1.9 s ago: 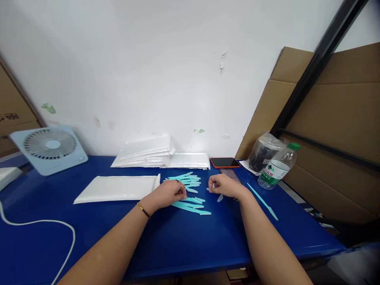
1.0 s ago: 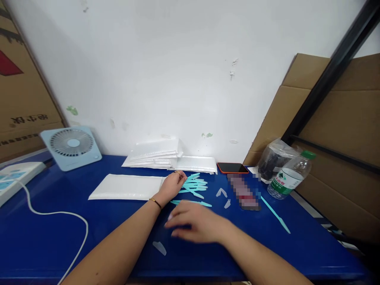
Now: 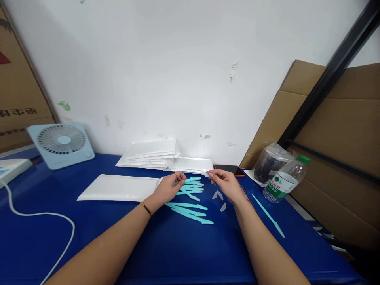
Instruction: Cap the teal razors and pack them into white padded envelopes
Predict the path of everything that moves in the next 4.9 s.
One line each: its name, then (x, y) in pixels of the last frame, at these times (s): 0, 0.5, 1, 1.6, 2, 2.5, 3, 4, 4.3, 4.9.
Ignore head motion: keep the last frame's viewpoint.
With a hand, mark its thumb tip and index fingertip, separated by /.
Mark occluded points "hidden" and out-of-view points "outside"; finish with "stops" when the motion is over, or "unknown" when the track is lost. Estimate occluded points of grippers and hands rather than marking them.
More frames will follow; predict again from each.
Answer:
teal razor: (193, 217) (193, 217) (193, 217) (193, 217) (193, 217) (193, 217) (193, 217) (195, 195) (193, 185) (193, 190)
teal razor: (189, 211) (189, 211) (189, 211) (189, 211) (189, 211) (190, 203) (193, 198) hidden hidden hidden
teal razor: (189, 206) (189, 206) (193, 205) (194, 195) (192, 192) hidden hidden hidden hidden hidden
clear razor cap: (223, 207) (223, 207) (223, 207) (223, 207) (223, 207) (223, 207) (223, 207) (215, 181) (209, 183) (203, 189)
clear razor cap: (206, 174) (198, 182) hidden hidden hidden hidden hidden hidden hidden hidden
clear razor cap: (215, 196) (215, 196) (212, 196) (206, 196) hidden hidden hidden hidden hidden hidden
clear razor cap: (220, 196) (220, 196) (220, 196) (220, 196) (220, 196) (214, 196) (206, 198) hidden hidden hidden
left hand: (184, 181)/(185, 182) (186, 183)/(187, 184) (190, 204)/(187, 202) (188, 196)/(185, 197) (189, 194)/(189, 190) (188, 202)/(186, 201) (189, 195)/(186, 200) (190, 194)/(189, 199) (187, 185)/(185, 192) (188, 187)/(187, 192)
right hand: (211, 174)/(208, 173) (203, 182)/(198, 181) (215, 197)/(214, 196) (209, 199)/(207, 197) (213, 187)/(211, 186) (214, 199)/(215, 196) (208, 201)/(206, 200) (213, 185)/(213, 184) (216, 187)/(216, 186) (207, 195)/(207, 195)

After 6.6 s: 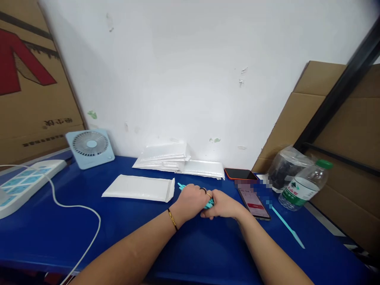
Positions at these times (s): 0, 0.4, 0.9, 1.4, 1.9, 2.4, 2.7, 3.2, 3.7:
white padded envelope: (140, 188) (140, 188) (140, 188) (148, 191) (168, 185) (167, 192) (163, 188) (176, 191) (183, 171)
bunch of teal razors: (202, 199) (202, 196) (202, 204) (205, 186) (208, 186) (206, 190) (204, 191) (209, 196) (194, 161)
left hand: (204, 199)/(203, 198) (196, 196)/(195, 194) (199, 192)/(202, 186) (153, 203)/(161, 181) (169, 195)/(175, 180) (178, 205)/(186, 182) (172, 199)/(184, 179) (187, 201)/(198, 185) (194, 181)/(191, 162)
right hand: (204, 218)/(204, 212) (206, 201)/(203, 197) (196, 213)/(198, 211) (202, 198)/(206, 198) (218, 190)/(218, 189) (219, 189)/(218, 189) (218, 195)/(217, 194) (213, 206)/(208, 192) (196, 170)/(190, 151)

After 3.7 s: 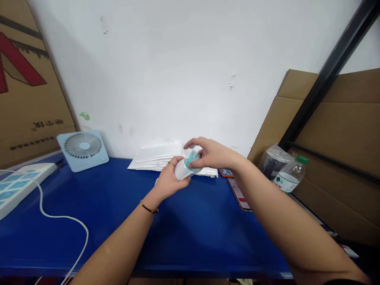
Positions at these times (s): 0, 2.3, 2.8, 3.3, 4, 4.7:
white padded envelope: (180, 169) hidden (196, 163) (201, 163) stops
white padded envelope: (156, 151) (156, 151) (156, 151) (155, 150) (160, 195) (184, 178)

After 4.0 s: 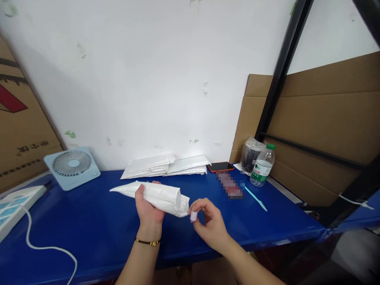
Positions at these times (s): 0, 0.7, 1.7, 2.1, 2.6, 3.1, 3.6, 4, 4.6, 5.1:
white padded envelope: (153, 196) (172, 177) (168, 164) (146, 160) (142, 176) (145, 175) (144, 177) (135, 175) (139, 182) (139, 182)
left hand: (144, 185)/(149, 183) (180, 171)/(169, 159) (172, 157)/(165, 148) (139, 152)/(138, 150) (120, 173)/(129, 166) (132, 172)/(139, 166) (121, 176)/(128, 169) (109, 180)/(116, 171) (119, 178)/(96, 177) (171, 195)/(175, 195)
right hand: (195, 218)/(194, 213) (188, 186)/(185, 189) (194, 181)/(193, 184) (186, 192)/(186, 185) (183, 177)/(180, 175) (164, 194)/(162, 190) (184, 181)/(183, 182) (194, 187)/(196, 188) (193, 189)/(189, 181) (203, 193)/(201, 194)

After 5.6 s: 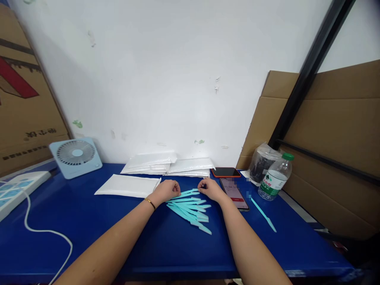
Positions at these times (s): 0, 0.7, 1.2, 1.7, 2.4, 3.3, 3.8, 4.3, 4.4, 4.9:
left hand: (179, 194)/(178, 194) (177, 190)/(176, 190) (179, 191)/(177, 190) (177, 193)/(177, 193) (177, 194)/(176, 195) (183, 202)/(181, 200) (180, 194)/(177, 193) (183, 201)/(180, 201) (180, 196)/(178, 196) (185, 212)/(182, 212)
right hand: (200, 189)/(199, 188) (198, 189)/(198, 188) (200, 189)/(200, 189) (198, 194)/(200, 194) (201, 196)/(202, 195) (202, 205)/(204, 202) (203, 196)/(205, 196) (202, 207)/(203, 205) (202, 203)/(203, 202) (204, 196)/(205, 197)

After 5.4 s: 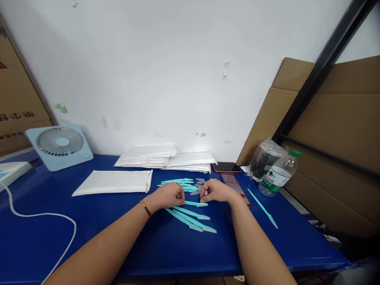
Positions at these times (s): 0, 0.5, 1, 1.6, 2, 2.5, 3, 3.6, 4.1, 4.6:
bunch of teal razors: (184, 185) (184, 185) (184, 185) (184, 185) (184, 185) (184, 185) (184, 191) (184, 197) (184, 200) (184, 200)
teal razor: (185, 221) (185, 221) (185, 221) (185, 221) (188, 223) (187, 200) (185, 208) stops
teal razor: (197, 223) (197, 223) (197, 223) (192, 202) hidden hidden hidden hidden hidden hidden
teal razor: (192, 213) (192, 213) (191, 200) hidden hidden hidden hidden hidden hidden hidden
clear razor cap: hidden hidden (198, 229) (198, 229) (198, 229) (203, 201) (218, 219) stops
left hand: (184, 203)/(182, 203) (181, 194)/(179, 191) (183, 199)/(179, 197) (184, 202)/(181, 200) (182, 217)/(181, 207) (183, 204)/(179, 200) (195, 219)/(191, 188) unknown
right hand: (202, 202)/(202, 198) (203, 189)/(203, 189) (202, 205)/(204, 203) (206, 207)/(205, 203) (205, 190)/(205, 191) (205, 204)/(206, 204) (206, 179)/(201, 179) (199, 179)/(197, 179) (194, 179)/(192, 178) (199, 183)/(199, 183)

